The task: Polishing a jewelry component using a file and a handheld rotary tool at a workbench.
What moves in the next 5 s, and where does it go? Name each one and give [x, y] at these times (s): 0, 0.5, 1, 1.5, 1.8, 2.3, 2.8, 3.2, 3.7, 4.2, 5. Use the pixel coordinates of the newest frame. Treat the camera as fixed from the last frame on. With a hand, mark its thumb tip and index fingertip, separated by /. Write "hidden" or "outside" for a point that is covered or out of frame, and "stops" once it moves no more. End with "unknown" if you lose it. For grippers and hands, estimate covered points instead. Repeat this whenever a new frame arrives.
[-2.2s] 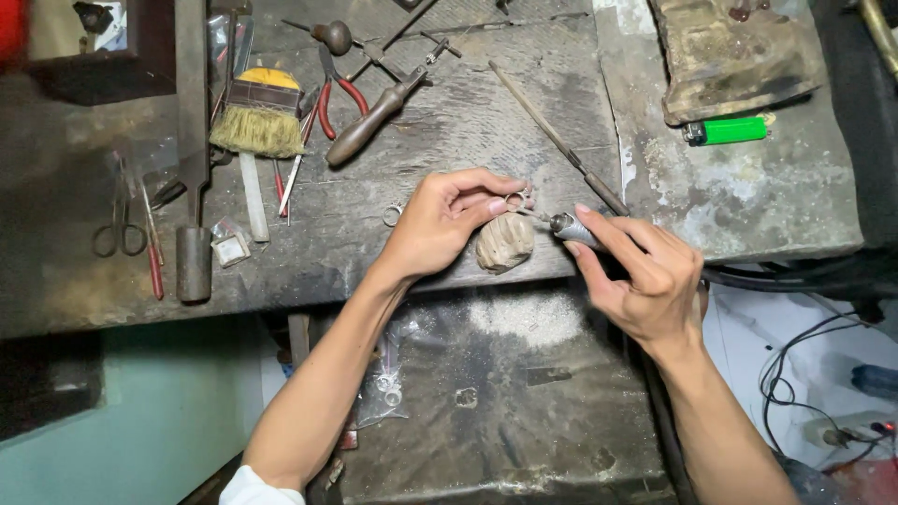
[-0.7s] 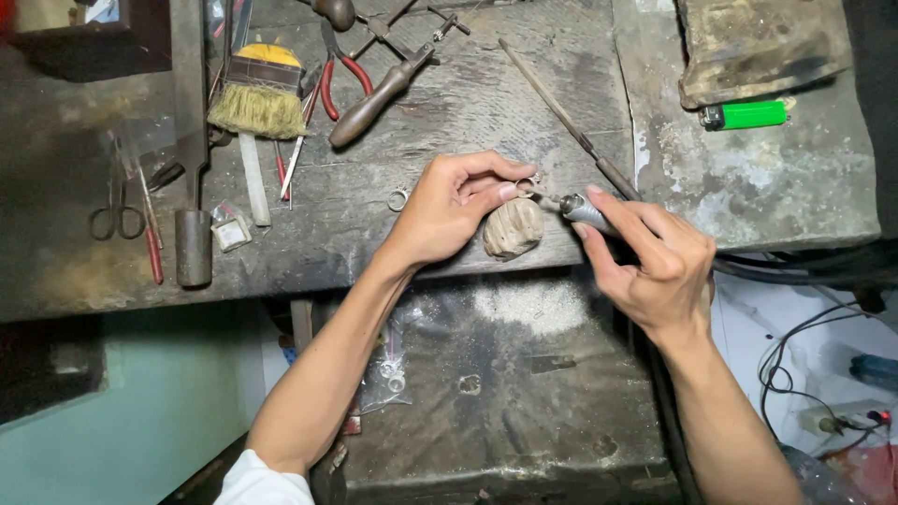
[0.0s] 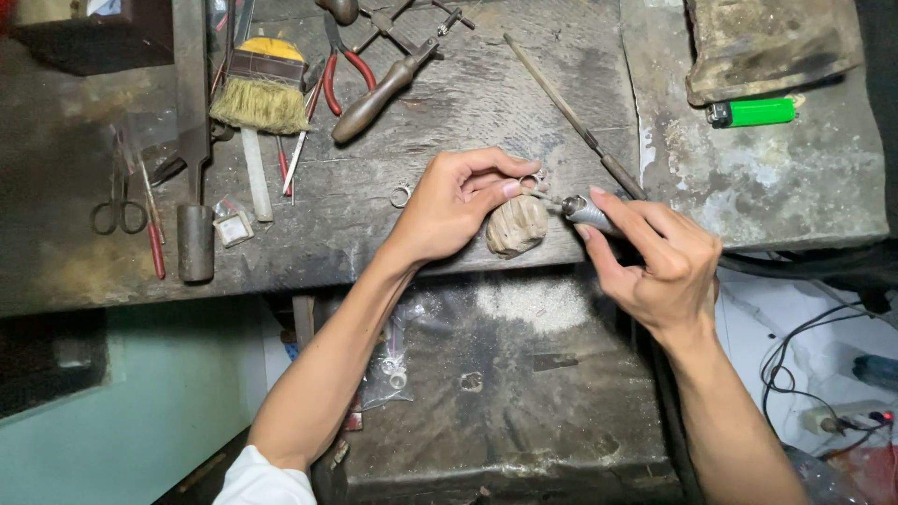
gray handheld rotary tool: [589, 213] [593, 210] [588, 215] [589, 211] [591, 214] [608, 207] [601, 211] stops
left hand: [518, 185]/[531, 167] [518, 186]/[531, 170] [518, 186]/[531, 170] [517, 185]/[530, 169] [521, 183]/[539, 164] [525, 187]/[538, 168] [526, 182]/[545, 173] [528, 185]/[546, 177] [532, 183]/[548, 169] stops
right hand: [588, 221]/[595, 197] [590, 218]/[598, 195] [586, 224]/[594, 199] [589, 218]/[596, 194] [590, 220]/[598, 195] [608, 212]/[620, 188] [601, 214]/[608, 192] stops

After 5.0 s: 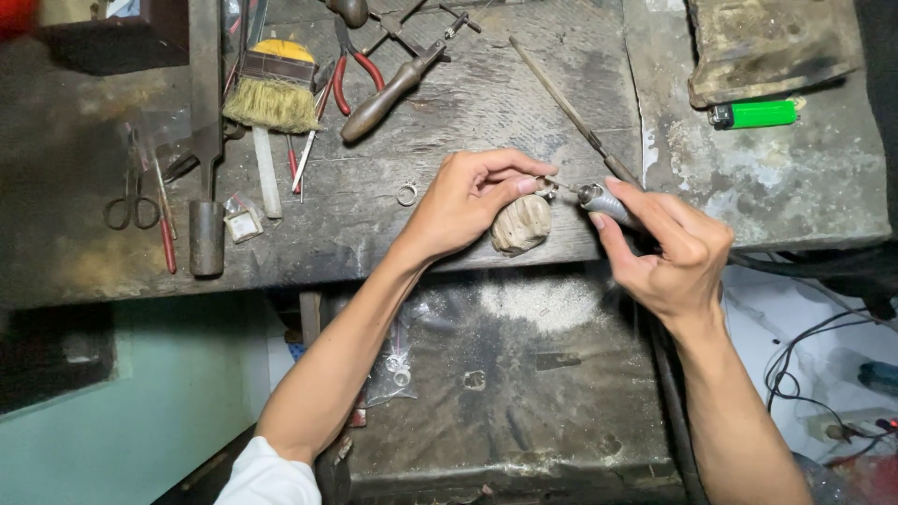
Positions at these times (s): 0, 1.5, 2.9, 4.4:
silver ring: [546, 187] [545, 187] [546, 189] [534, 166]
left hand: [535, 181]/[555, 167] [536, 183]/[553, 168] [537, 182]/[557, 168] [543, 183]/[538, 146]

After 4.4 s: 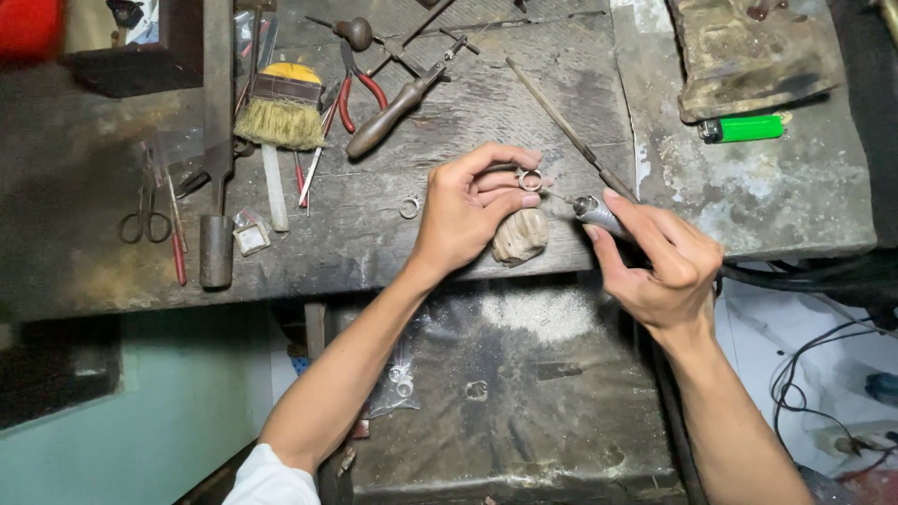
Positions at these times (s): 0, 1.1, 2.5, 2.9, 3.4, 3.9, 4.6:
left hand: [539, 196]/[534, 160] [544, 205]/[538, 178] [542, 202]/[550, 181] [537, 199]/[551, 180] [537, 202]/[552, 182] [542, 202]/[549, 175] [544, 199]/[543, 172]

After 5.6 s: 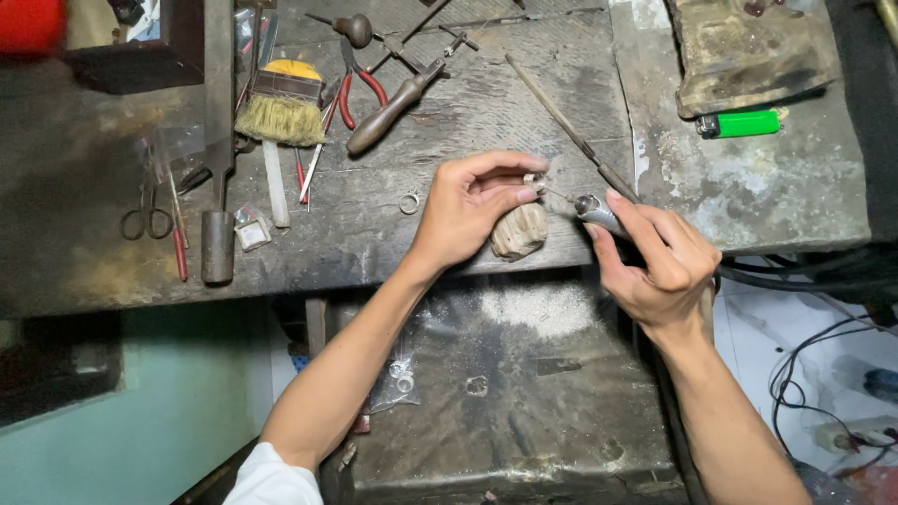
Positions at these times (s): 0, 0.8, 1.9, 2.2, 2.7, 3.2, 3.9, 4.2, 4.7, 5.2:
left hand: [540, 191]/[540, 159] [537, 192]/[544, 170] [536, 192]/[548, 172] [537, 191]/[549, 171] [536, 192]/[548, 172] [536, 190]/[548, 166] [540, 186]/[554, 161] [539, 189]/[555, 167] stops

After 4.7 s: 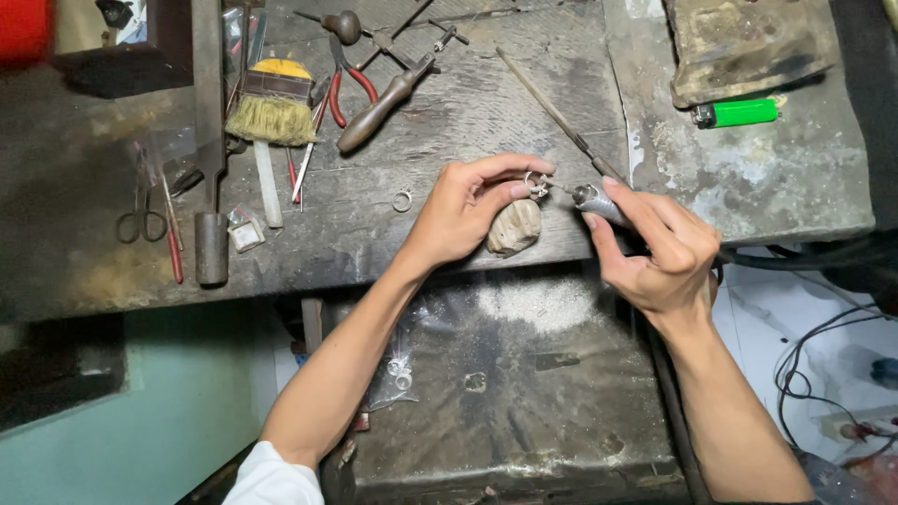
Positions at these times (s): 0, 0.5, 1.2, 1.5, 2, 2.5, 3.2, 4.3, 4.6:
left hand: [533, 184]/[548, 163] [533, 186]/[549, 165] [532, 185]/[551, 165] [532, 184]/[551, 167] [532, 184]/[549, 166] [531, 185]/[548, 167] [531, 184]/[545, 162] [529, 192]/[525, 170] [529, 191]/[524, 169]

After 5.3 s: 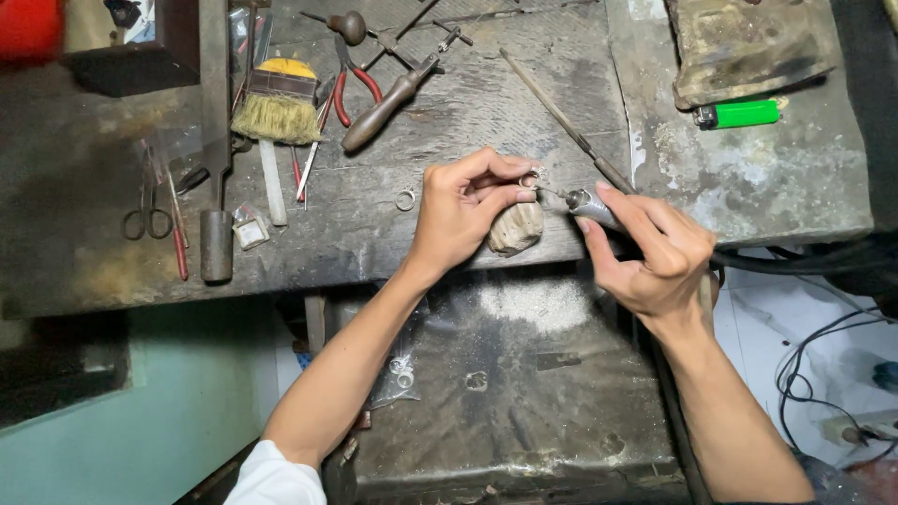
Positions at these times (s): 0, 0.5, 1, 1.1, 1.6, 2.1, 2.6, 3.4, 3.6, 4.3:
left hand: [530, 191]/[524, 172] [528, 190]/[523, 173] [534, 184]/[528, 148] [533, 184]/[516, 152] [540, 192]/[532, 140] [536, 196]/[531, 165] [534, 195]/[530, 166] [535, 197]/[532, 166] [541, 196]/[545, 162] [540, 192]/[550, 164]
right hand: [585, 213]/[600, 190] [587, 213]/[600, 191] [588, 211]/[603, 189] [585, 213]/[600, 190] [586, 210]/[601, 186] [585, 215]/[599, 190] [584, 215]/[600, 192] [583, 215]/[598, 191] [603, 210]/[621, 186] [595, 210]/[609, 187]

